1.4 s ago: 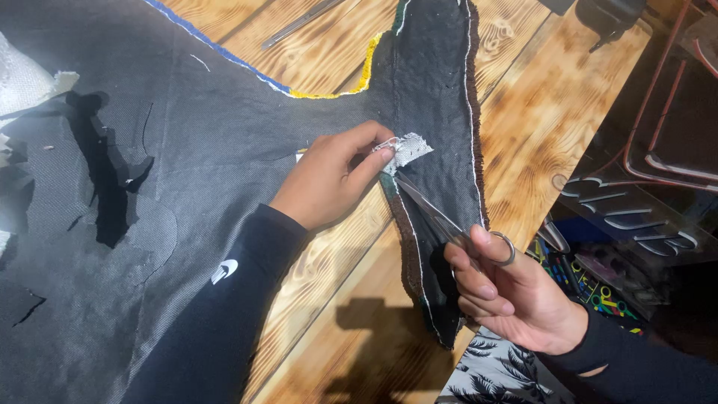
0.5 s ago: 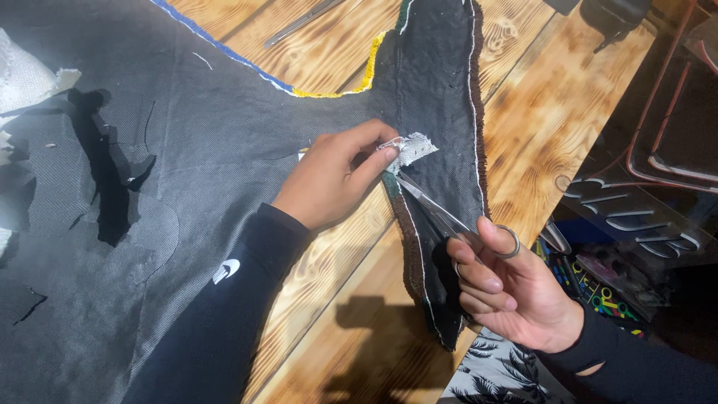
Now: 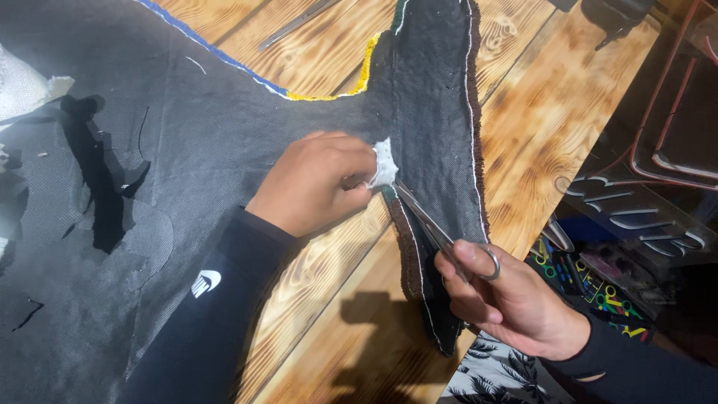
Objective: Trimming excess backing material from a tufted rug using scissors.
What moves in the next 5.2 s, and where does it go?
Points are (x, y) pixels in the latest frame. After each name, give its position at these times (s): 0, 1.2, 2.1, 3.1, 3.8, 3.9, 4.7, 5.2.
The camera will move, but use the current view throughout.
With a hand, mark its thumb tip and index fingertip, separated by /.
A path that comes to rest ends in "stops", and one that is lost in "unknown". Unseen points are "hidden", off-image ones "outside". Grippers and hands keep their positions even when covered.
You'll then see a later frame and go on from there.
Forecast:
metal scissors: (440, 239) (434, 249) (435, 249) (431, 247) (429, 251) (429, 251) (428, 240) (434, 232)
white strip of rug backing cloth: (384, 164) (378, 198) (373, 198) (369, 199) (370, 197) (371, 197) (383, 159) (379, 153)
left hand: (368, 191)/(366, 179) (370, 209)/(374, 191) (363, 205)/(359, 196) (362, 205)/(356, 199) (363, 202)/(359, 193) (363, 202)/(357, 192) (368, 167)/(360, 162) (364, 163)/(355, 159)
right hand: (465, 242)/(455, 279) (441, 270)/(460, 296) (449, 268)/(463, 296) (439, 266)/(457, 296) (433, 271)/(445, 295) (433, 271)/(447, 295) (445, 253)/(456, 287) (463, 243)/(456, 279)

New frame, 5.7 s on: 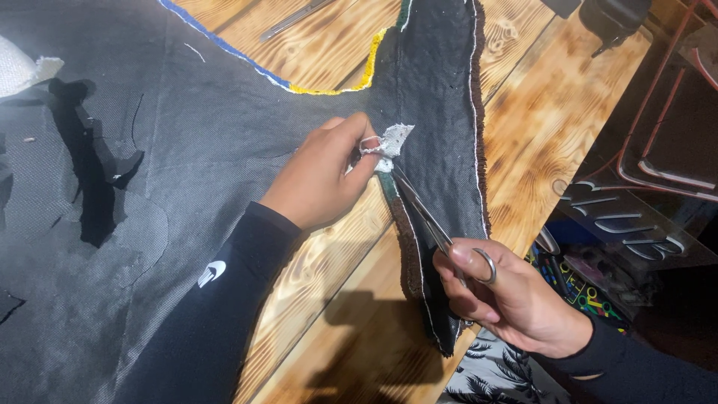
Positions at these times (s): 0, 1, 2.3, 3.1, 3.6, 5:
metal scissors: (435, 229) (433, 233) (430, 237) (440, 230) (431, 238) (407, 247)
white strip of rug backing cloth: (389, 145) (389, 145) (387, 144) (386, 144) (381, 176) (380, 188)
left hand: (378, 157)/(365, 149) (377, 158)/(365, 150) (377, 158)/(364, 153) (378, 159)/(362, 154) (372, 189)/(360, 183) (368, 200)/(354, 195)
right hand: (460, 245)/(455, 282) (449, 248)/(449, 283) (447, 252)/(456, 288) (468, 239)/(464, 279) (450, 251)/(444, 285) (416, 259)/(411, 289)

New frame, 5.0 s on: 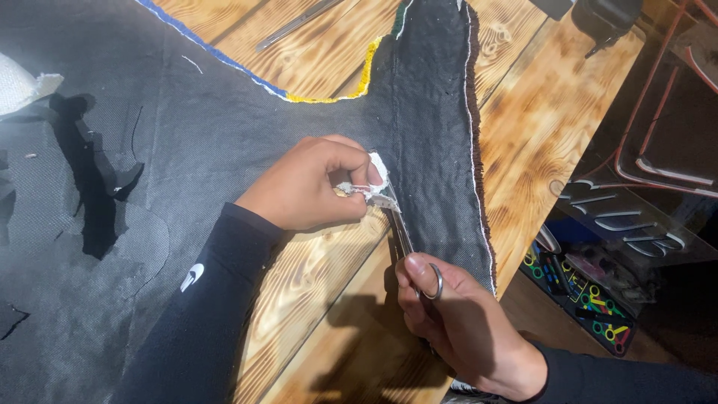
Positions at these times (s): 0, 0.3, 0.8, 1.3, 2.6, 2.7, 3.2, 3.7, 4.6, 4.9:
metal scissors: (405, 247) (401, 247) (409, 236) (404, 235) (393, 232) (393, 232) (410, 226) (407, 225) (415, 218) (417, 216)
white strip of rug backing cloth: (376, 189) (376, 190) (373, 152) (375, 147) (372, 150) (369, 148) (368, 141) (369, 139) (365, 134) (363, 135)
left hand: (365, 201)/(351, 196) (363, 205)/(349, 199) (367, 161)/(353, 156) (367, 157)/(351, 155) (363, 158)/(349, 155) (360, 159)/(347, 153) (360, 152)/(346, 146) (360, 152)/(346, 146) (358, 147)/(344, 139) (356, 146)/(346, 138)
right hand: (414, 258)/(410, 288) (405, 261)/(405, 298) (423, 250)/(406, 284) (418, 250)/(399, 282) (397, 249)/(393, 289) (393, 251)/(391, 289) (429, 237)/(412, 275) (422, 241)/(418, 277) (432, 234)/(425, 266) (430, 235)/(435, 267)

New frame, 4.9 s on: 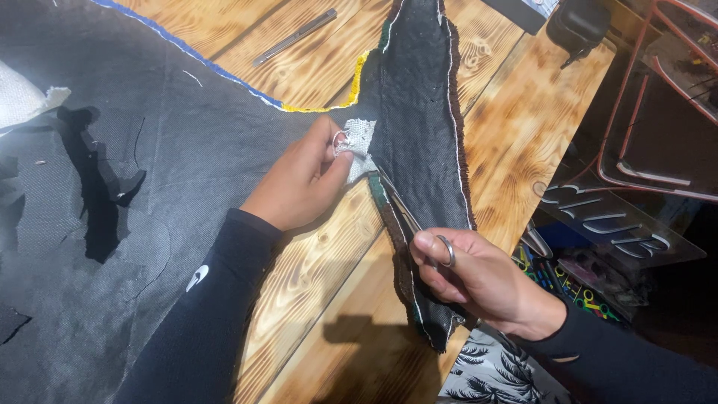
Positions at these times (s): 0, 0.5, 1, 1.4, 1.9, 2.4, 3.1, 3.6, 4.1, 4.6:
white strip of rug backing cloth: (357, 145) (358, 143) (358, 144) (353, 174) (351, 175) (351, 169) (348, 155) (347, 151) (349, 146) (349, 144)
left hand: (351, 156)/(341, 148) (351, 153)/(340, 148) (350, 156)/(341, 147) (356, 184)/(332, 185) (354, 185)/(327, 182) (355, 176)/(335, 177) (349, 166)/(336, 160) (348, 161)/(335, 156) (345, 155)/(331, 146) (345, 153)/(331, 147)

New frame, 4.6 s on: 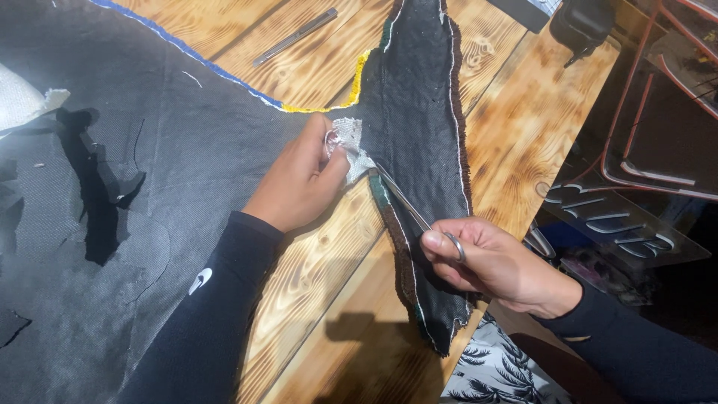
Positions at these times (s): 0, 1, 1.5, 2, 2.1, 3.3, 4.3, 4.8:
white strip of rug backing cloth: (349, 144) (353, 142) (353, 142) (353, 142) (354, 142) (345, 143) (347, 144) (379, 179)
left hand: (345, 152)/(331, 146) (346, 146)/(339, 139) (346, 148)/(339, 138) (346, 147)/(339, 138) (347, 147)/(340, 140) (340, 150)/(335, 137) (342, 155)/(336, 138) (358, 201)/(359, 184)

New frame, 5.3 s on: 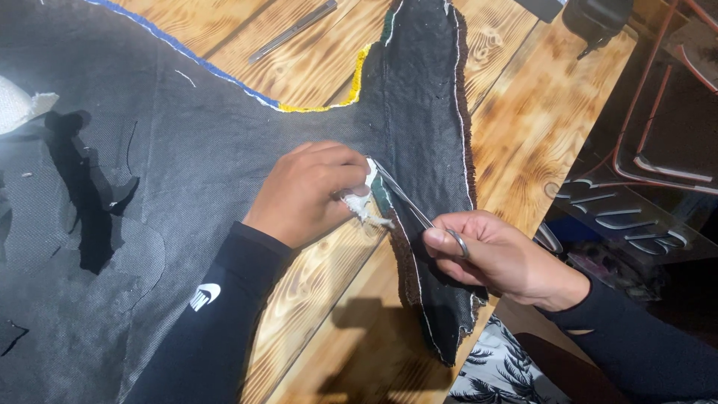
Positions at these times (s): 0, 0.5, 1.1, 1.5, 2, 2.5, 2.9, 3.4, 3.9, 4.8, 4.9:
white strip of rug backing cloth: (362, 204) (359, 202) (339, 159) (340, 159) (338, 169) (335, 166) (339, 176) (339, 183) (332, 178) (338, 193) (338, 193)
left hand: (358, 200)/(355, 188) (356, 198)/(355, 188) (351, 172)/(346, 169) (353, 170)/(346, 169) (352, 188)/(351, 167) (351, 184)/(349, 169) (353, 194)/(352, 169) (355, 202)/(357, 172) (350, 196)/(348, 172) (355, 208)/(341, 195) (354, 208)/(343, 194)
right hand: (432, 232)/(445, 260) (425, 238)/(444, 267) (430, 233)/(439, 261) (428, 228)/(436, 258) (421, 237)/(437, 264) (429, 229)/(442, 258) (427, 228)/(442, 256) (428, 231)/(447, 255) (432, 227)/(454, 253) (440, 228)/(458, 252) (438, 230)/(461, 254)

